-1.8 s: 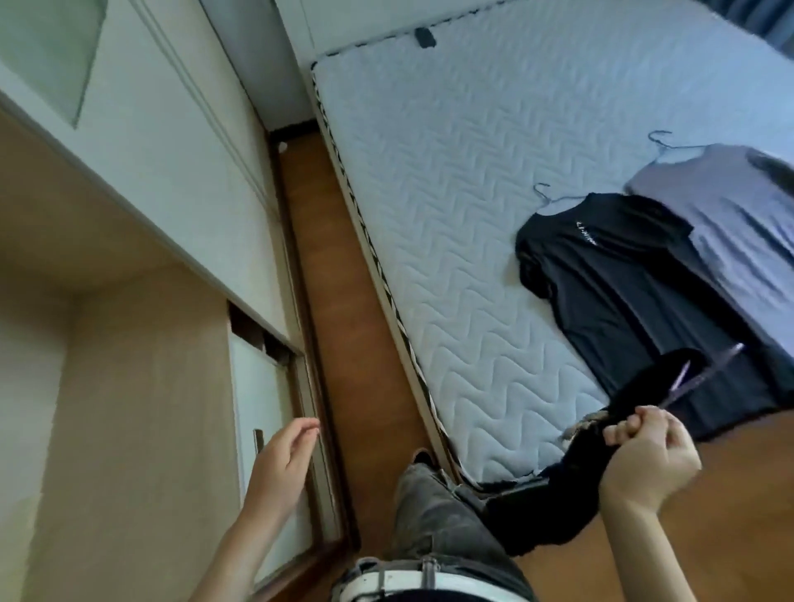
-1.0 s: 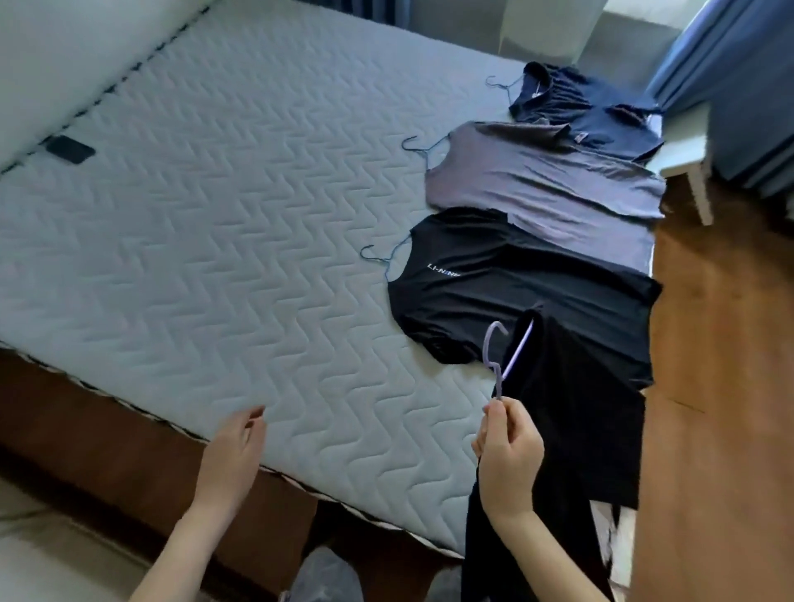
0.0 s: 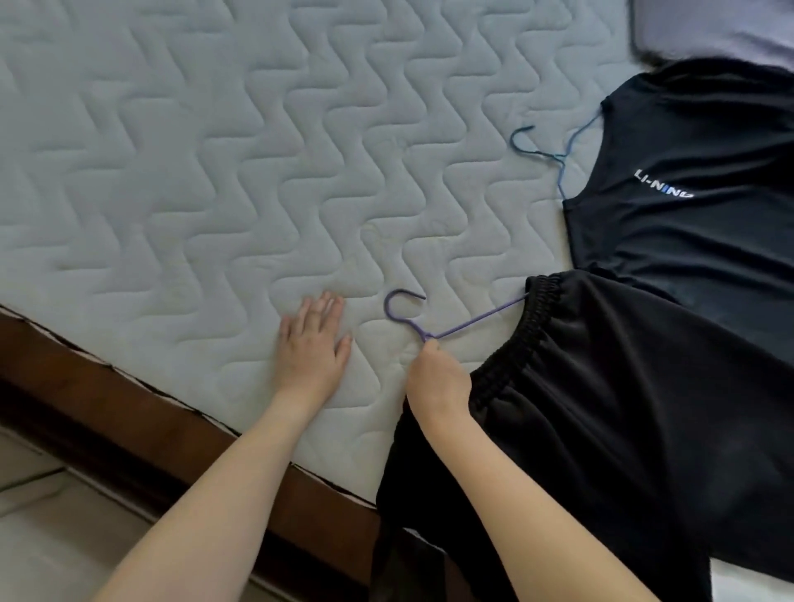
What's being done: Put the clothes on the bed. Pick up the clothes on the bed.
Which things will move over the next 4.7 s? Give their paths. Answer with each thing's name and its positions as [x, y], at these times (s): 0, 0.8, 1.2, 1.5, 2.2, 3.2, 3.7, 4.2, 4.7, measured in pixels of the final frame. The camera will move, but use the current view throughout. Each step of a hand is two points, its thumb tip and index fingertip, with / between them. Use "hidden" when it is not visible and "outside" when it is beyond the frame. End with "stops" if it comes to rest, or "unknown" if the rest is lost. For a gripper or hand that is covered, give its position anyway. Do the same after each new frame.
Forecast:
black pants on a purple hanger: [608, 447] [678, 459] stops

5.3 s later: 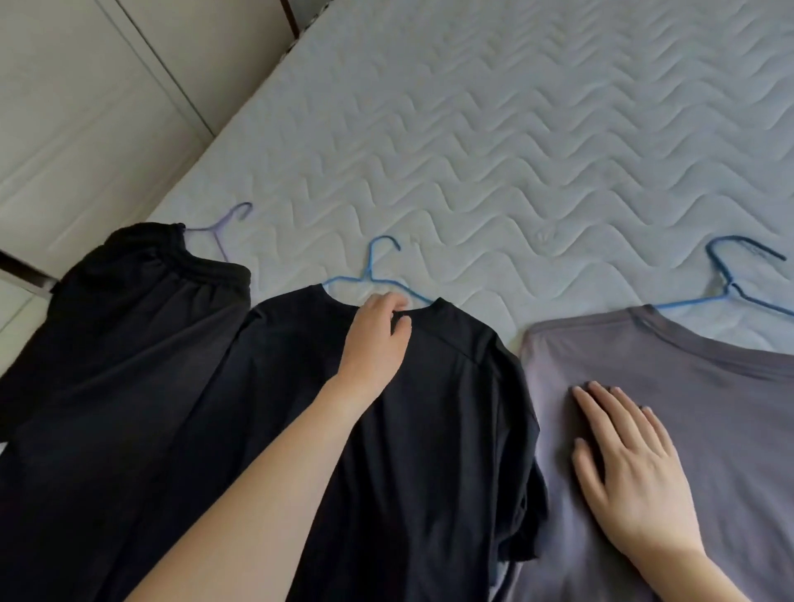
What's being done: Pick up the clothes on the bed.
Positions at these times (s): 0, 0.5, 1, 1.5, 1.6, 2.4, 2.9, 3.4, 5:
black Li-Ning T-shirt on a blue hanger: [360, 465] [385, 448] [383, 472] [392, 472] [390, 474] hidden hidden hidden hidden
gray T-shirt on a blue hanger: [676, 459] [676, 459] [676, 459] [703, 531] [696, 527] outside hidden hidden outside
left hand: [405, 317]/[408, 303] [379, 279]/[362, 267] [398, 307]/[386, 320] [403, 312]/[387, 331] [402, 314]/[387, 331] unknown
right hand: [584, 446]/[586, 399] [582, 442]/[581, 394] [579, 437]/[572, 391] [685, 287]/[691, 296] [697, 278]/[697, 281] unknown

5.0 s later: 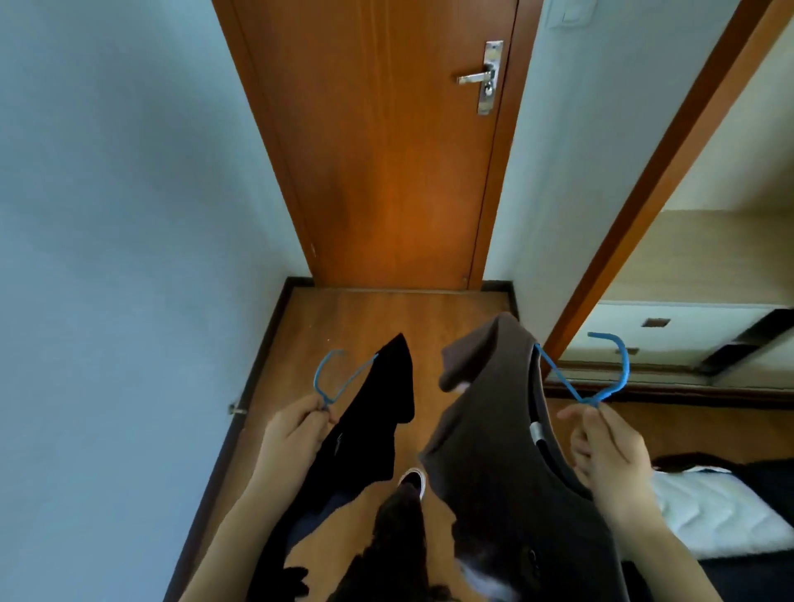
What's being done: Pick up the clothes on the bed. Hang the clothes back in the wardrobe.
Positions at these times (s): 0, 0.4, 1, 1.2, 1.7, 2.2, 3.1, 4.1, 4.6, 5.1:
black Li-Ning T-shirt on a blue hanger: [347, 453] [491, 371] [671, 267] [746, 240] outside outside outside outside outside outside
gray T-shirt on a blue hanger: [515, 465] [592, 348] outside outside outside outside outside outside outside outside
right hand: [589, 410]/[560, 425] [691, 315]/[660, 316] outside outside outside outside outside outside outside outside

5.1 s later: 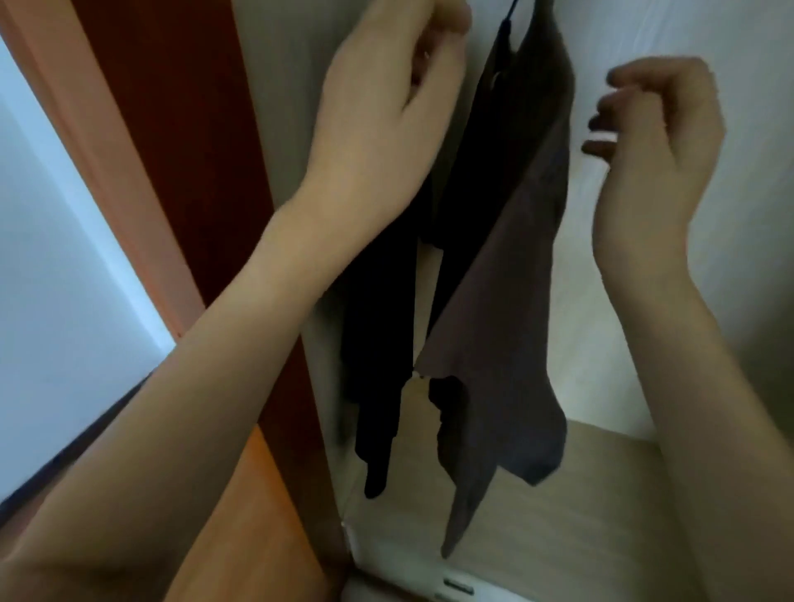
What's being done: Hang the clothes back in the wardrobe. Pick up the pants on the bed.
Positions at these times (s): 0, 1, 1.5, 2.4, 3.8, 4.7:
left hand: [441, 36]/[452, 49] outside outside unknown
right hand: [624, 104]/[609, 91] [207, 598]/outside outside unknown

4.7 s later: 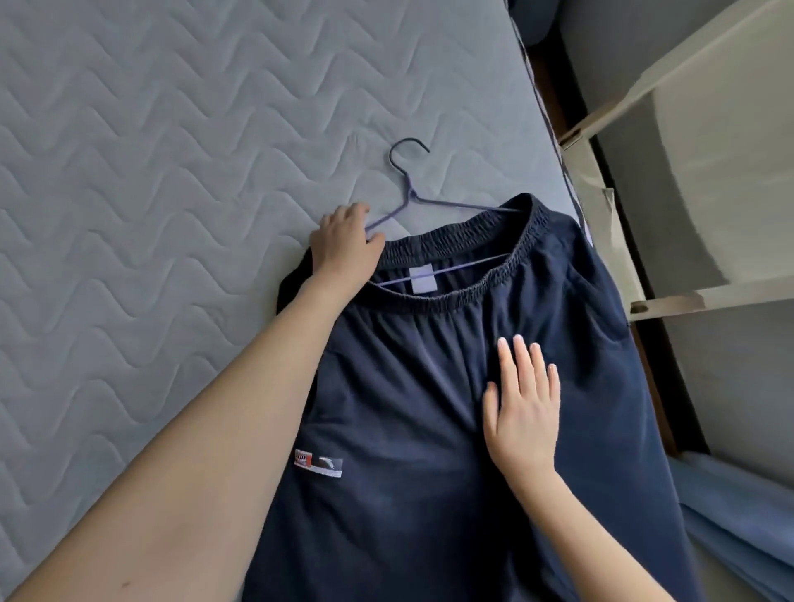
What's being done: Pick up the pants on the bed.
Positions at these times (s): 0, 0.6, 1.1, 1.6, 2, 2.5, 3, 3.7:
navy shorts on a purple hanger: [459, 410] [468, 451] hidden outside hidden hidden hidden hidden
left hand: [376, 233]/[364, 217] [427, 226]/[419, 262] unknown
right hand: [494, 387]/[506, 347] [562, 386]/[543, 370] unknown

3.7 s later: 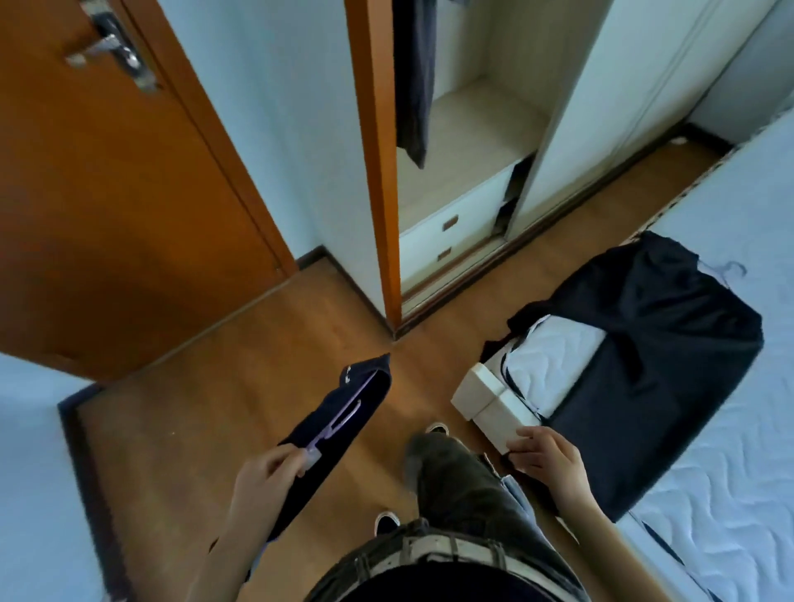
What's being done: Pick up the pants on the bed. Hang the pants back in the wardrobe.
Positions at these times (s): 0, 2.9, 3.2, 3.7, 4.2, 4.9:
black pants on a purple hanger: [645, 360] [782, 234] outside outside outside outside
navy shorts on a purple hanger: [323, 441] [658, 99] [684, 38] outside outside [519, 27]
left hand: [304, 457]/[288, 484] [671, 36]/[678, 39] outside outside outside outside
right hand: [534, 439]/[517, 439] outside outside outside outside outside

